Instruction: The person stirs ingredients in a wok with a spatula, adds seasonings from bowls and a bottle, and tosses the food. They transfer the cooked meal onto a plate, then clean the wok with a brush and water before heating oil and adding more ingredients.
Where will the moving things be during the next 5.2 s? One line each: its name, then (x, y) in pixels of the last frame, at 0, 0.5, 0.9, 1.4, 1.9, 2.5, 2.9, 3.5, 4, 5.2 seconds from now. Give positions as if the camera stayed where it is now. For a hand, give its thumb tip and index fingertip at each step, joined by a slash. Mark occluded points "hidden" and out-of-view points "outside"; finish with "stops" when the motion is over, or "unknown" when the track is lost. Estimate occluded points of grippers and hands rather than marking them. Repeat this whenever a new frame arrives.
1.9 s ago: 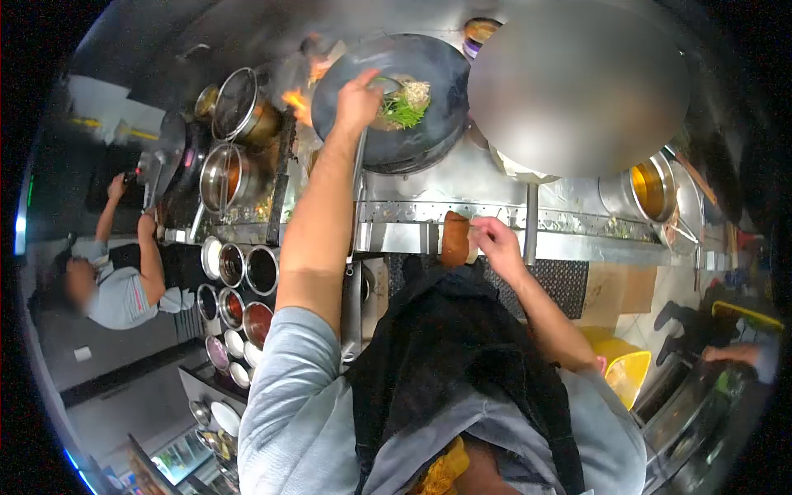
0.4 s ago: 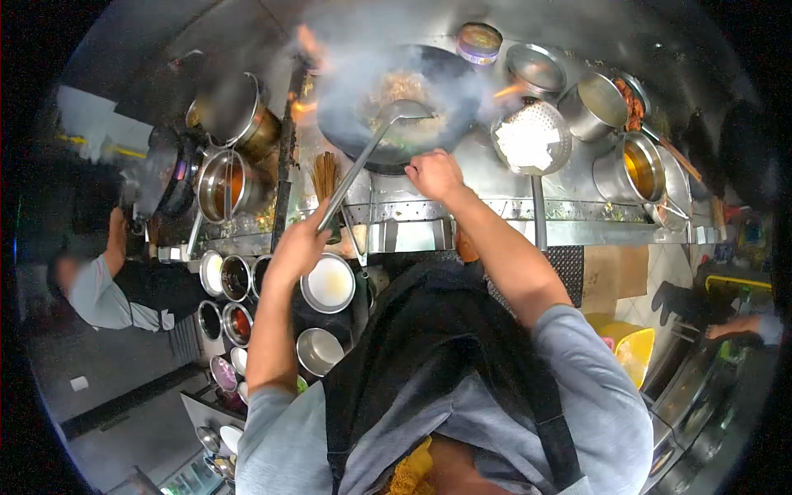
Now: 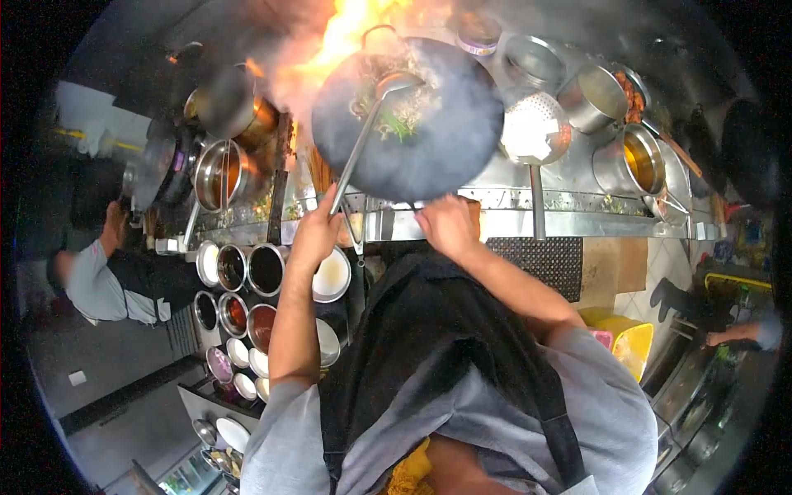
black wok: (407, 120) (408, 124) (395, 97) (391, 93) (391, 93) (391, 93) (391, 93) (391, 93) (391, 93) (400, 104)
long-handled metal ladle: (361, 140) (365, 145) (349, 126) (362, 121) (357, 135) (365, 142) (359, 144) (338, 139) (357, 118) (355, 172)
perforated metal skimmer: (535, 131) (535, 131) (535, 131) (529, 124) (527, 130) (539, 100) (459, 56) (385, 34) (512, 43) (525, 131)
left hand: (337, 219)/(330, 189) (346, 226)/(336, 194) (342, 195)/(330, 172) (353, 186)/(344, 162) (342, 202)/(336, 174) (351, 210)/(344, 182) (357, 207)/(350, 185) (351, 197)/(336, 178) (361, 154)/(345, 137) (322, 244)/(321, 212)
right hand: (418, 213)/(427, 216) (418, 216)/(423, 214) (401, 155)/(407, 155) (538, 216)/(546, 199) (529, 211)/(524, 207) (542, 227)/(539, 211) (495, 184)/(499, 169) (455, 137)/(463, 114) (515, 172)/(517, 161) (399, 177)/(411, 180)

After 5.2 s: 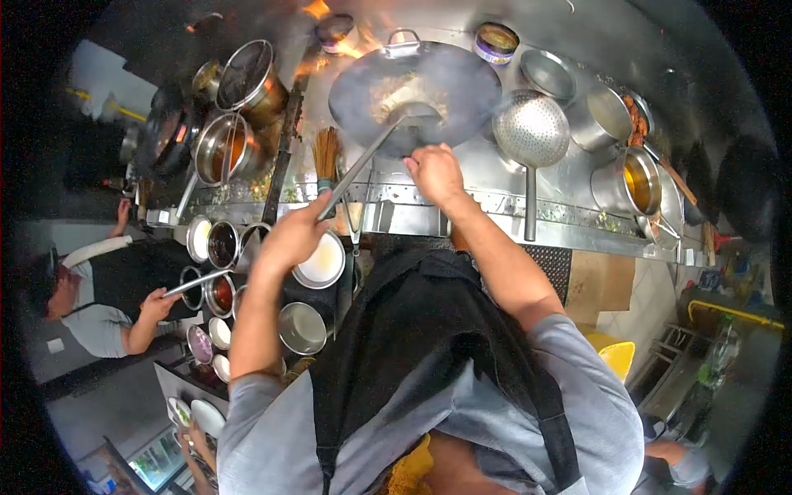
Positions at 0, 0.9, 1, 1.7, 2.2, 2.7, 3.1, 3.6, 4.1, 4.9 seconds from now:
black wok: (415, 99) (406, 95) (407, 95) (414, 106) (419, 117) (411, 94) (409, 87) (409, 87) (409, 87) (412, 107)
long-handled metal ladle: (365, 158) (357, 132) (355, 116) (381, 134) (381, 136) (354, 148) (373, 141) (380, 131) (376, 118) (372, 150)
folded orange cloth: (458, 238) (458, 238) (458, 238) (458, 238) (458, 238) (458, 238) (458, 238) (464, 218) (466, 169) (433, 197)
left hand: (325, 226)/(327, 194) (326, 210)/(319, 180) (338, 180)/(329, 153) (350, 207)/(346, 175) (347, 215)/(344, 184) (321, 217)/(316, 188) (340, 196)/(342, 166) (344, 185)/(347, 155) (366, 176)/(358, 154) (342, 219)/(338, 190)
right hand: (408, 169)/(419, 173) (413, 157)/(423, 160) (410, 149)/(419, 153) (420, 191)/(429, 194) (420, 207)/(428, 208) (409, 152)/(416, 151) (479, 220)/(497, 207) (457, 222)/(465, 208) (484, 157)/(458, 161) (434, 183)/(424, 182)

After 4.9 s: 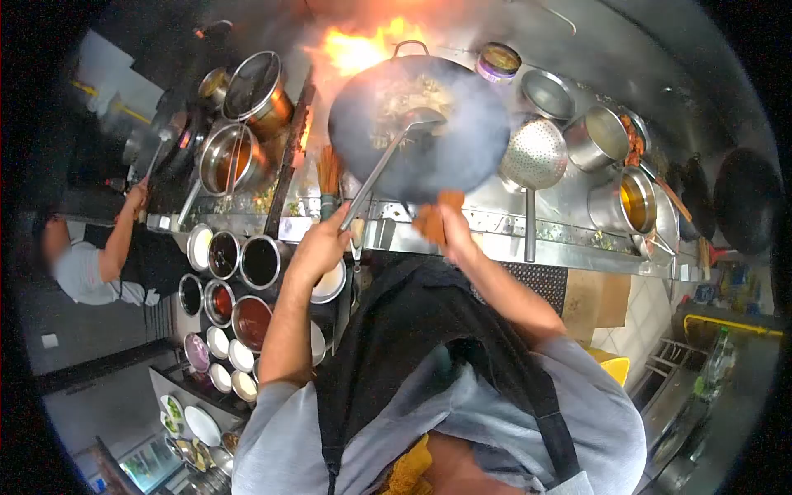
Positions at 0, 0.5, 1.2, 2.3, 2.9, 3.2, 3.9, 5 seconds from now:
black wok: (418, 129) (423, 134) (415, 111) (426, 150) (425, 128) (430, 149) (416, 111) (421, 120)
long-handled metal ladle: (379, 170) (380, 169) (384, 149) (387, 160) (353, 155) (348, 149) (376, 176) (382, 165)
folded orange cloth: (437, 218) (463, 232) (453, 164) (490, 230) (481, 180) (472, 212) (455, 158) (453, 170)
left hand: (347, 236)/(344, 207) (350, 240)/(344, 210) (363, 204)/(358, 182) (356, 243)/(350, 210) (360, 256)/(345, 221) (358, 236)/(354, 214) (343, 246)/(339, 218) (350, 225)/(349, 196)
right hand: (437, 204)/(427, 202) (438, 213)/(429, 211) (435, 158)/(429, 160) (442, 225)/(435, 221) (445, 182)/(439, 184) (444, 230)/(435, 227) (435, 158)/(427, 160) (434, 182)/(426, 182)

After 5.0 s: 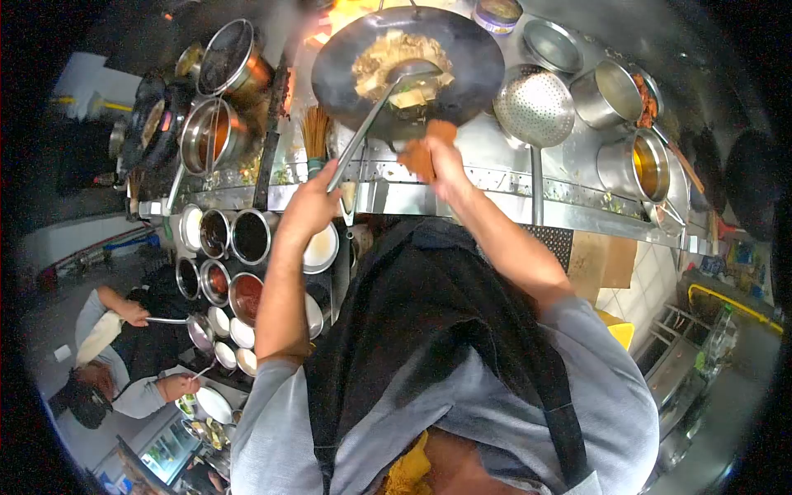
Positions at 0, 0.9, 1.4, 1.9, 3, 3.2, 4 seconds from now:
black wok: (407, 73) (403, 73) (406, 68) (401, 63) (405, 66) (405, 62) (401, 54)
long-handled metal ladle: (365, 126) (345, 107) (337, 88) (378, 95) (343, 99) (354, 107) (373, 95)
folded orange cloth: (426, 150) (431, 140) (431, 128) (427, 124) (427, 124) (444, 146) (427, 121)
left hand: (334, 196)/(331, 163) (337, 213)/(318, 170) (328, 158)/(318, 127) (339, 144)/(347, 113) (328, 172)/(318, 142) (332, 167)/(324, 138) (353, 161)/(346, 134)
right hand: (425, 141)/(417, 141) (430, 140)/(421, 139) (431, 116)/(423, 117) (422, 113)/(413, 118) (425, 112)/(418, 116) (445, 131)/(437, 138) (428, 104)/(414, 118)

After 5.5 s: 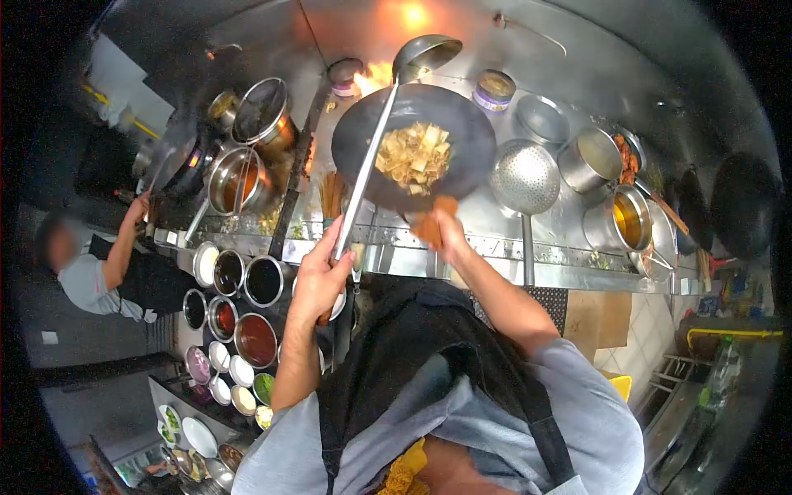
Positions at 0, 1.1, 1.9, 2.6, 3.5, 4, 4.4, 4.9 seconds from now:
black wok: (413, 147) (413, 135) (410, 132) (417, 168) (422, 170) (417, 137) (416, 134) (419, 142)
long-handled metal ladle: (372, 148) (372, 202) (384, 170) (366, 209) (380, 192) (370, 163) (393, 160) (368, 200)
folded orange cloth: (433, 222) (430, 196) (430, 195) (441, 257) (446, 256) (435, 193) (436, 194) (437, 206)
left hand: (351, 260)/(340, 222) (333, 263)/(334, 232) (344, 218)/(353, 189) (337, 278)/(335, 247) (349, 260)/(347, 230) (357, 216)/(347, 193) (373, 208)/(370, 183) (322, 268)/(325, 235)
right hand: (432, 214)/(423, 217) (429, 184)/(423, 186) (426, 184)/(416, 190) (437, 240)/(426, 239) (440, 244)/(433, 242) (433, 185)/(428, 185) (433, 185)/(427, 187) (436, 194)/(428, 197)

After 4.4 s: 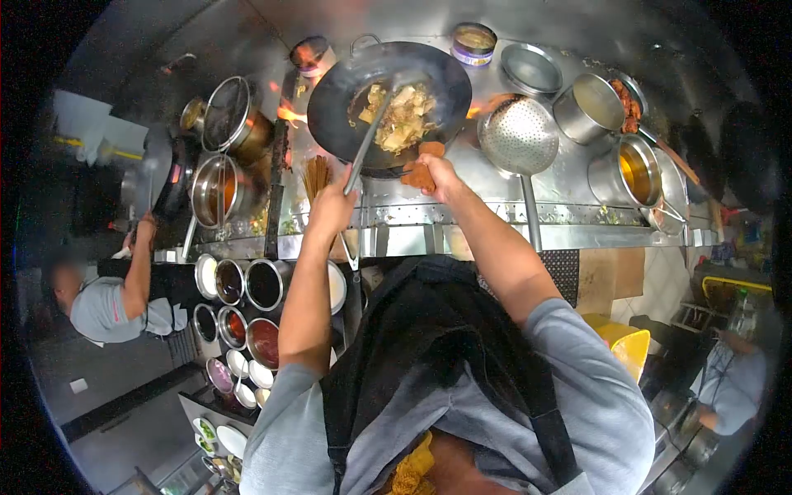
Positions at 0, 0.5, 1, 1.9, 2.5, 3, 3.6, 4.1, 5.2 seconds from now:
black wok: (390, 106) (392, 117) (394, 126) (384, 152) (395, 178) (359, 138) (380, 129) (380, 125) (418, 145)
long-handled metal ladle: (366, 141) (343, 194) (346, 193) (358, 222) (376, 253) (350, 182) (329, 154) (314, 165) (394, 217)
folded orange cloth: (422, 168) (423, 183) (429, 194) (452, 216) (439, 161) (433, 182) (427, 206) (418, 198) (466, 238)
left hand: (354, 197)/(346, 170) (308, 275)/(306, 240) (323, 276)/(316, 240) (374, 310)/(359, 281) (416, 308)/(404, 296) (384, 287)/(369, 274) (344, 262)/(340, 248) (325, 269)/(320, 248) (382, 256)/(380, 253)
right hand: (417, 159)/(411, 162) (421, 170)/(413, 174) (427, 188)/(418, 188) (439, 199)/(433, 202) (425, 151)/(415, 159) (431, 172)/(422, 180) (425, 200)/(415, 201) (416, 192)/(407, 194) (460, 231)/(456, 223)

